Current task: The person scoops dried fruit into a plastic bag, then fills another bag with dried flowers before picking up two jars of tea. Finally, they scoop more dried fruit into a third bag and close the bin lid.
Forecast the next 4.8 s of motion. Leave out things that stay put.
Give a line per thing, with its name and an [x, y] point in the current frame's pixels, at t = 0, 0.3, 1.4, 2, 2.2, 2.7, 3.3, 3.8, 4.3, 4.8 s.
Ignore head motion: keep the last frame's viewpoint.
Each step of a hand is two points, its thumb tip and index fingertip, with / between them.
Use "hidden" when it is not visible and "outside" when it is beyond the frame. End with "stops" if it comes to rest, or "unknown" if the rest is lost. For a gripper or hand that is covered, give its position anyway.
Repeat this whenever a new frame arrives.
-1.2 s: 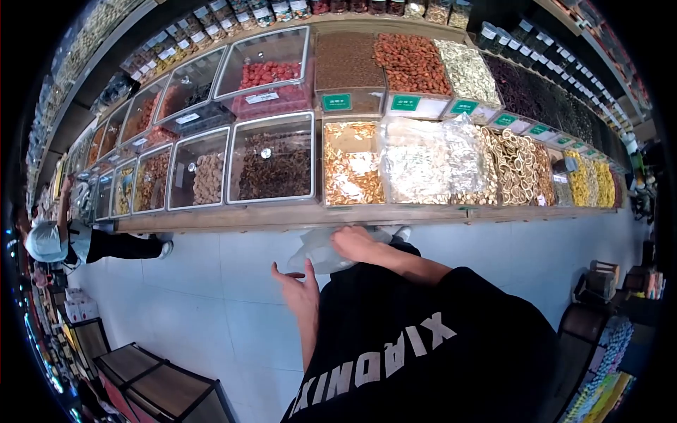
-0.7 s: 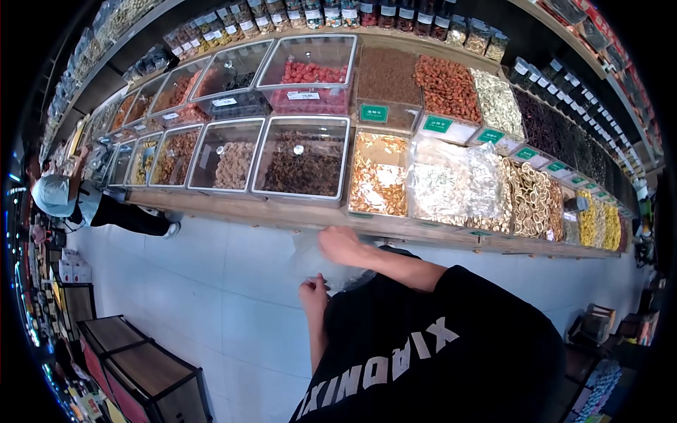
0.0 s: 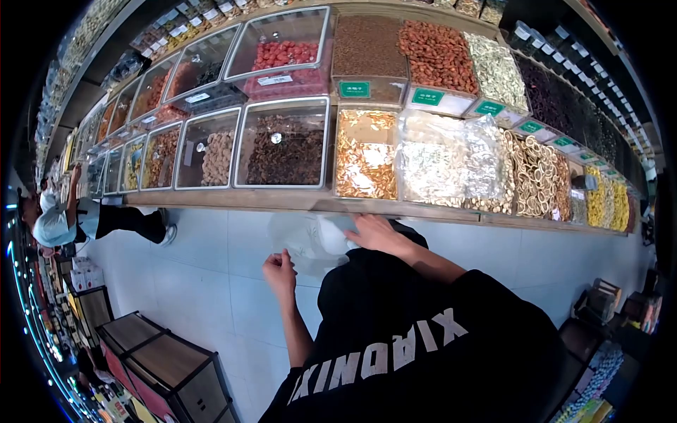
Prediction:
clear plastic bag: [309, 241] [320, 226] [292, 236] [236, 233] [213, 243] [154, 223] [153, 161] [153, 148] [151, 138] [149, 138]
clear bin lid with knob: [281, 144] [281, 144] [281, 144] [281, 144] [281, 144] [281, 144] [283, 144] [272, 126] [257, 50] [229, 51]
left hand: [285, 249]/[288, 261] [298, 219]/[298, 234] [224, 240]/[235, 254] [193, 241]/[197, 256] [172, 251]/[177, 265] [117, 216]/[123, 232] [124, 147]/[126, 161] [130, 134]/[129, 145] stops
right hand: [346, 234]/[357, 220] [376, 214]/[386, 208] [371, 209]/[374, 201] [305, 195]/[309, 166] [286, 201]/[288, 170] [279, 166]/[287, 145] [268, 141]/[275, 134] [250, 125]/[251, 116] [226, 47]/[236, 39] [196, 55]/[201, 41]

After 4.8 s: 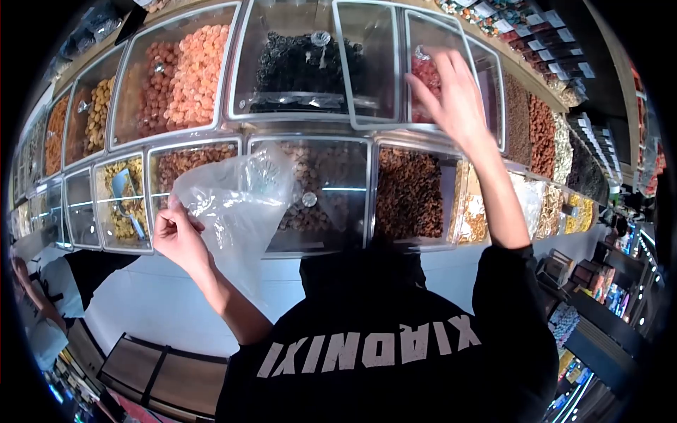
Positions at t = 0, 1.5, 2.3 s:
clear plastic bag: [235, 211] [216, 332] [275, 317]
clear bin lid with knob: [309, 197] [252, 66] [243, 101]
left hand: [172, 197]/[184, 220] [224, 350]/[238, 361] [238, 326]/[249, 344]
right hand: [413, 76]/[427, 51] [236, 57]/[248, 33] [282, 189]/[296, 185]

